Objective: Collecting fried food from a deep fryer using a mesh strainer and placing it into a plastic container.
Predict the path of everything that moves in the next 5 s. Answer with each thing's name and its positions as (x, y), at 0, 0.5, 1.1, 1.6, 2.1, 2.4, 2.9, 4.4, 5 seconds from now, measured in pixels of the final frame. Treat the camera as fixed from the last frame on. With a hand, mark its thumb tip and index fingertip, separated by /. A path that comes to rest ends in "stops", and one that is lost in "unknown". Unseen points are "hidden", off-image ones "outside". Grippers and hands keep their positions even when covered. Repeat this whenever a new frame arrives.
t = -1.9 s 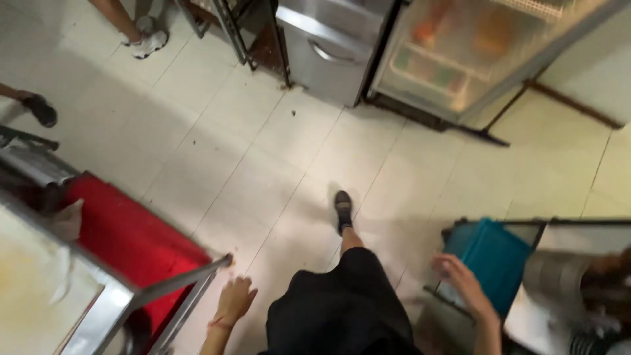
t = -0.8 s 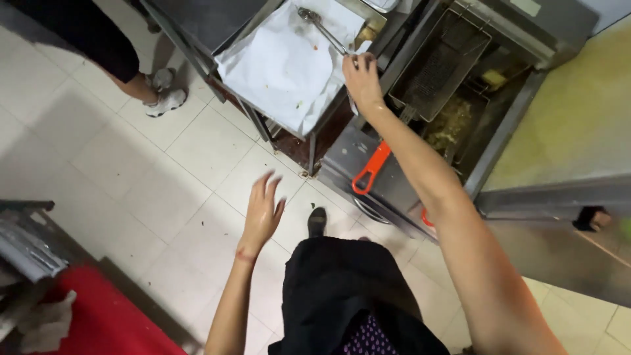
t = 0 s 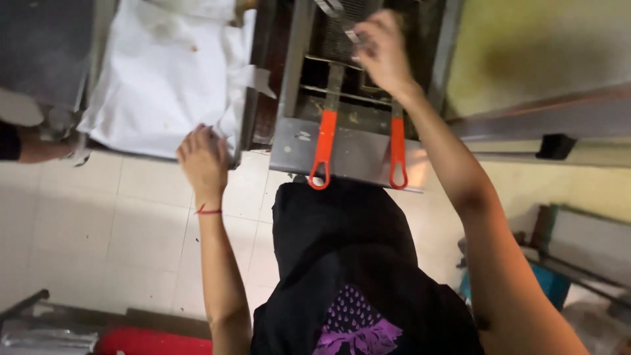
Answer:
metal strainer tongs: (347, 25) (435, 71) (395, 65) (426, 45) (418, 58) (415, 62) (411, 68) (418, 50) (434, 24)
left hand: (222, 141)/(212, 131) (250, 134)/(253, 122) (281, 171)/(285, 164) (271, 165)/(279, 156) (265, 171)/(276, 163) (261, 180)/(273, 170) (267, 181)/(279, 171) (271, 186)/(284, 176) (270, 193)/(283, 182)
right hand: (363, 49)/(355, 31) (445, 79)/(445, 70) (407, 73)/(406, 71) (422, 59)/(435, 40) (423, 76)/(433, 60) (447, 62)/(448, 48) (421, 81)/(422, 74) (424, 58)/(427, 52) (436, 40)/(444, 22)

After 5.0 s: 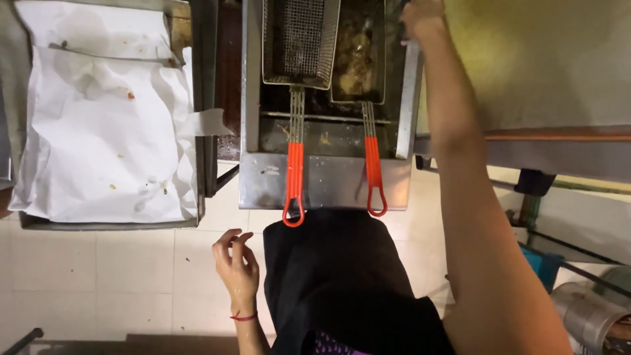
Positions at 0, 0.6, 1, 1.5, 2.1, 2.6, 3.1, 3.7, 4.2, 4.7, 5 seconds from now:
metal strainer tongs: (400, 22) (398, 91) (382, 123) (266, 143) (143, 180) (162, 184) stops
left hand: (236, 249)/(249, 236) (238, 245)/(251, 234) (243, 244)/(256, 238) (234, 263)/(231, 258) (242, 282)/(242, 274) (275, 239)/(273, 228) (298, 203)/(303, 205) (297, 216)/(289, 222) (301, 289)/(304, 277) outside outside
right hand: (404, 41)/(410, 20) (384, 121)/(400, 102) (380, 161)/(388, 138) (305, 219)/(308, 189) (209, 225)/(185, 209) (384, 195)/(389, 195) (376, 176)/(365, 176) (368, 214)/(376, 209) (301, 329)/(279, 346) outside outside

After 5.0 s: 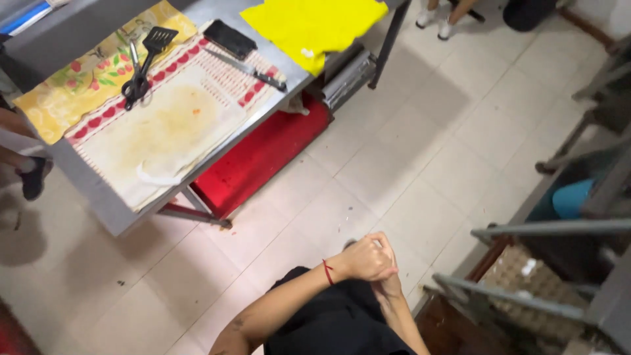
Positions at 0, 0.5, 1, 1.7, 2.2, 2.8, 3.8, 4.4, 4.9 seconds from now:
clear plastic container: hidden hidden hidden outside outside (283, 201) outside outside outside
orange plastic lid: hidden hidden hidden outside outside (254, 166) outside outside outside
left hand: (397, 267)/(379, 267) (378, 121)/(376, 125) (269, 48)/(266, 47) (279, 19)/(278, 16) (292, 16)/(274, 18) (314, 189)/(282, 193) outside outside outside
right hand: (357, 250)/(355, 236) (354, 119)/(350, 117) (293, 13)/(284, 7) outside outside (281, 117)/(278, 125) outside outside outside

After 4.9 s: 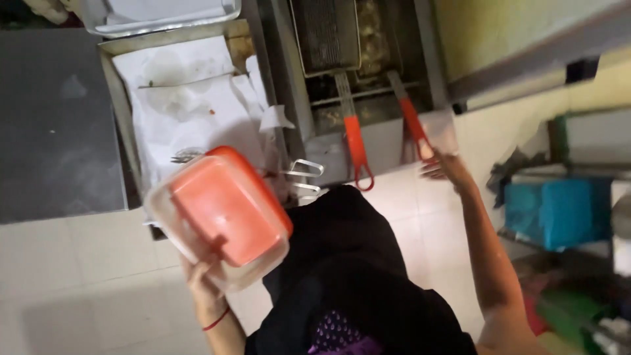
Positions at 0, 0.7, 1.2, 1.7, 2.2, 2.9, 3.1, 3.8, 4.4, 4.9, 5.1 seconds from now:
metal strainer tongs: (254, 168) (254, 168) (254, 168) (254, 168) (254, 168) (254, 168) (254, 168) (254, 168) (254, 168) (242, 165) (263, 137)
fryer basket with orange handle: (389, 74) (386, 69) (387, 70) (385, 68) (384, 70) (390, 66) (404, 65) (416, 47) (410, 64) stops
clear plastic container: (217, 222) (286, 186) (282, 205) (284, 204) (285, 203) (266, 216) (261, 221) (254, 220) (175, 291) (189, 292) (193, 267)
orange plastic lid: (231, 205) (295, 169) (292, 190) (295, 191) (295, 191) (277, 204) (273, 206) (266, 207) (185, 269) (200, 270) (207, 245)
left hand: (214, 260)/(191, 227) (285, 209)/(244, 190) (284, 228)/(245, 205) (283, 227)/(255, 205) (282, 225)/(257, 205) (271, 242)/(230, 213) (264, 250)/(233, 219) (254, 244)/(223, 218) (189, 313)/(183, 307) (189, 308)/(182, 307) (194, 286)/(177, 275)
right hand: (434, 151)/(430, 160) (404, 119)/(394, 125) (405, 119)/(395, 123) (402, 120)/(394, 124) (401, 120)/(393, 124) (406, 108)/(398, 109) (430, 112)/(419, 113) (435, 116)/(429, 115) (328, 177)/(314, 163) (303, 184)/(274, 169) (328, 180)/(317, 149)

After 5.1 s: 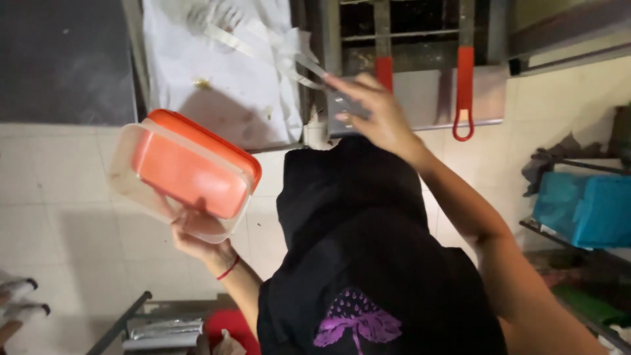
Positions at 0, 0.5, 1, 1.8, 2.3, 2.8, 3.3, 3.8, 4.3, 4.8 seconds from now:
metal strainer tongs: (274, 57) outside outside outside outside outside outside outside outside (452, 41)
clear plastic container: (179, 182) (233, 150) (245, 152) (241, 160) (239, 168) (237, 169) (248, 155) (259, 144) (287, 136) (339, 66)
orange plastic lid: (197, 164) (250, 132) (261, 135) (257, 142) (255, 150) (254, 152) (264, 140) (276, 132) (298, 126) (337, 70)
left hand: (178, 201)/(163, 188) (235, 183)/(206, 151) (249, 183)/(225, 155) (246, 191)/(217, 159) (245, 198)/(216, 166) (242, 198)/(212, 168) (233, 182)/(228, 158) (259, 176)/(239, 141) (281, 164)/(255, 136) (330, 106)/(281, 54)
right hand: (339, 115)/(331, 75) (471, 22)/outside (498, 7)/outside outside outside outside outside outside (547, 14)/outside (533, 110)/(535, 43)

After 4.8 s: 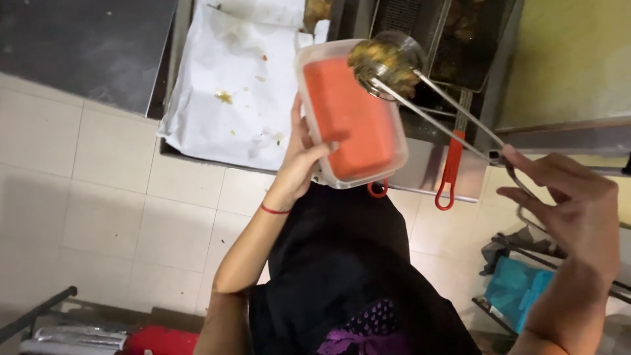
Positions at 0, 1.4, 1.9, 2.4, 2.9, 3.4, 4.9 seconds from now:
metal strainer tongs: (454, 126) (500, 97) (461, 134) (466, 62) (482, 58) (498, 23) (436, 155)
clear plastic container: (351, 115) (339, 121) (365, 119) (333, 142) (326, 149) (326, 152) (336, 120)
orange plastic lid: (348, 118) (344, 123) (372, 122) (347, 141) (340, 147) (341, 147) (338, 120)
fried vegetable fritter: (383, 67) (326, 92) (354, 87) (323, 109) (317, 117) (314, 119) (313, 93)
fried vegetable fritter: hidden (480, 40) (347, 113) (318, 141) (312, 147) (312, 151) (319, 125)
fried vegetable fritter: hidden hidden (473, 21) (473, 21) (473, 21) (473, 21) (348, 103)
left hand: (335, 146)/(304, 91) (330, 153)/(300, 108) (343, 151)/(324, 109) (317, 179)/(307, 151) (312, 184)/(298, 150) (318, 185)/(299, 153) (334, 156)/(288, 113)
right hand: (500, 196)/(511, 145) (506, 132)/(513, 108) (493, 205)/(502, 155) (467, 72)/(464, 79) (472, 87)/(489, 72) (499, 40)/(514, 22) (475, 213)/(474, 156)

